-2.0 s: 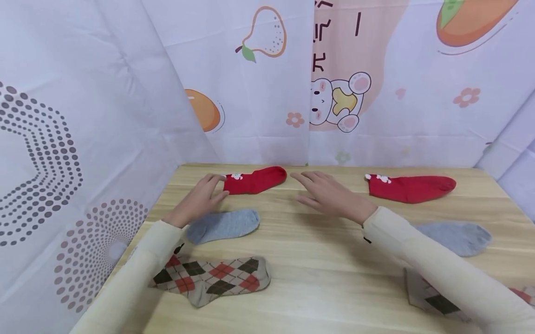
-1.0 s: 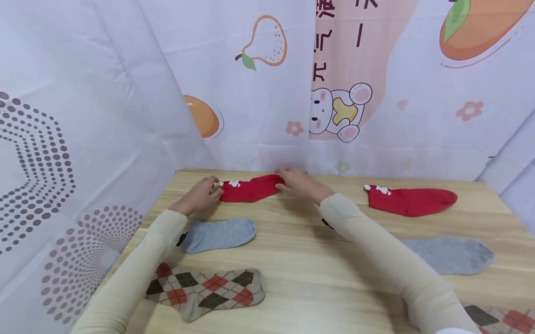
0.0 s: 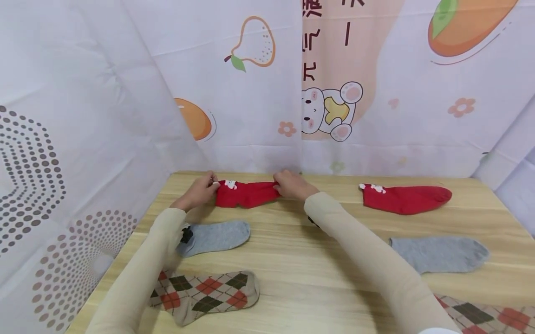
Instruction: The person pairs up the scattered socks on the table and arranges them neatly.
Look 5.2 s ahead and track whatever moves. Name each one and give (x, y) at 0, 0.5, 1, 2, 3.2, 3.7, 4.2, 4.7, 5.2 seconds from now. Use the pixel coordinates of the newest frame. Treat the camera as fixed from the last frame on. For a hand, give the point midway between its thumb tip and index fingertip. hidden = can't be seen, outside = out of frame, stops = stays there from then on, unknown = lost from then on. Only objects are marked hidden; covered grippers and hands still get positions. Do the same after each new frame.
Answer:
red sock with white decoration: (247, 194) (260, 190) (274, 199) (293, 226) (318, 268) (321, 280) (325, 284) (326, 288) (326, 289)
left hand: (213, 185) (222, 182) (235, 190) (251, 215) (272, 257) (276, 270) (281, 276) (281, 266) (286, 247)
right hand: (274, 188) (290, 186) (306, 196) (331, 223) (365, 266) (370, 277) (374, 280) (371, 277) (399, 242)

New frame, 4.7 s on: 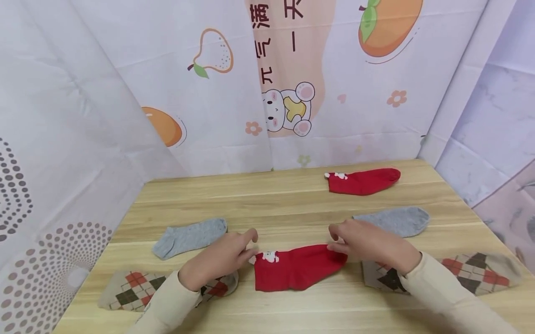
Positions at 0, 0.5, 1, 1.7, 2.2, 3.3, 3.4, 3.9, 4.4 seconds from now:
red sock with white decoration: (363, 182) (363, 182) (363, 182) (363, 182) (363, 182) (360, 187) (360, 187) (355, 185) (349, 193)
left hand: (255, 252) (257, 234) (281, 213) (308, 189) (326, 177) (331, 181) (331, 180) (320, 181) (311, 191)
right hand: (333, 250) (354, 216) (380, 202) (386, 184) (391, 173) (395, 181) (396, 182) (394, 182) (393, 191)

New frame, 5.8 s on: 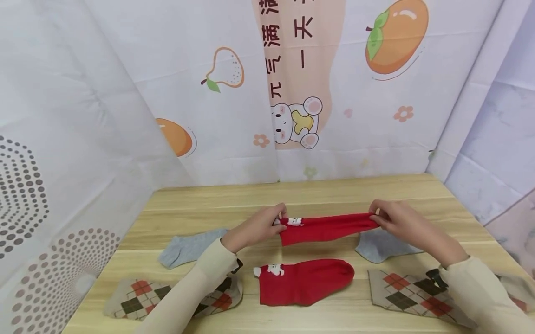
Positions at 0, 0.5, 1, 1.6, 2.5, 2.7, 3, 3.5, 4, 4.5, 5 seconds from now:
red sock with white decoration: (304, 282) (304, 282) (304, 282) (304, 282) (301, 300) (302, 299) (301, 284) (300, 259) (298, 241) (299, 226) (299, 210)
red sock with white decoration: (327, 227) (309, 244) (298, 265) (299, 275) (299, 276) (301, 275) (301, 262) (300, 240) (298, 225) (298, 211) (299, 197)
left hand: (285, 227) (266, 246) (261, 259) (263, 269) (280, 312) (282, 309) (284, 291) (286, 264) (287, 245) (290, 227) (291, 212)
right hand: (371, 220) (355, 233) (343, 252) (342, 263) (312, 309) (314, 307) (314, 291) (311, 264) (310, 240) (309, 225) (308, 209)

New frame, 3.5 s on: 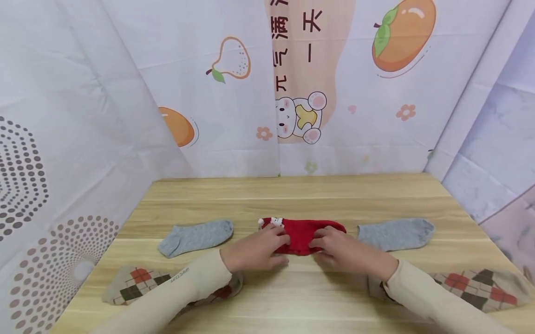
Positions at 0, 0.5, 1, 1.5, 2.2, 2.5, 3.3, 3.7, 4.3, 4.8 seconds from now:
red sock with white decoration: (301, 252) (298, 235) (299, 220) (300, 205) (299, 197) stops
red sock with white decoration: (302, 234) (300, 219) (300, 206) (300, 192) (300, 185) stops
left hand: (287, 257) (288, 238) (291, 222) (292, 207) (292, 198) (289, 200) (247, 221) (219, 216) (181, 214) (172, 226)
right hand: (312, 257) (311, 234) (310, 220) (309, 204) (310, 196) (310, 195) (306, 202) (270, 209) (229, 218) (220, 225)

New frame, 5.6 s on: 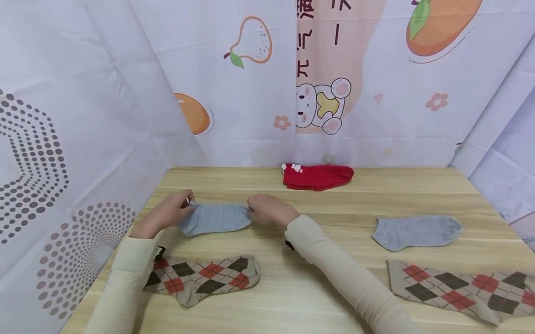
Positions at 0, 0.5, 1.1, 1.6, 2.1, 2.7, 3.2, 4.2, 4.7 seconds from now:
gray ankle sock: (215, 218) (224, 208) (260, 216) (280, 222) (304, 235) (325, 239) (337, 250) (338, 251) (333, 246)
left hand: (189, 208) (192, 205) (221, 212) (237, 218) (255, 229) (276, 229) (298, 241) (307, 254) (306, 254)
right hand: (247, 217) (265, 209) (303, 215) (328, 225) (350, 237) (371, 245) (376, 248) (391, 233) (417, 227)

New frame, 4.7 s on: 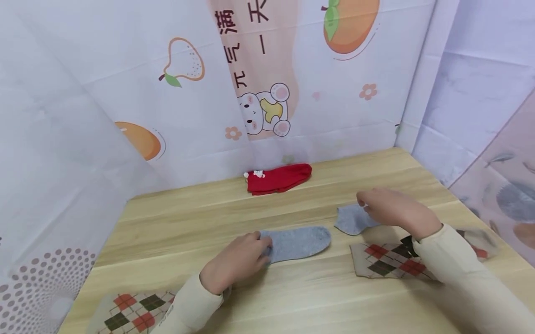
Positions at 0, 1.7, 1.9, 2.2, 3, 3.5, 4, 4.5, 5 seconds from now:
gray ankle sock: (293, 243) (285, 250) stops
gray ankle sock: (358, 218) (380, 210) (377, 210) (373, 211) (361, 198) (347, 199) (320, 212) (282, 232) (276, 242)
left hand: (269, 256) (361, 217) (356, 216) (351, 219) (340, 196) (322, 197) (294, 213) (259, 231) (260, 240)
right hand: (364, 210) (404, 196) (404, 195) (404, 202) (397, 191) (384, 192) (363, 203) (333, 227) (321, 238)

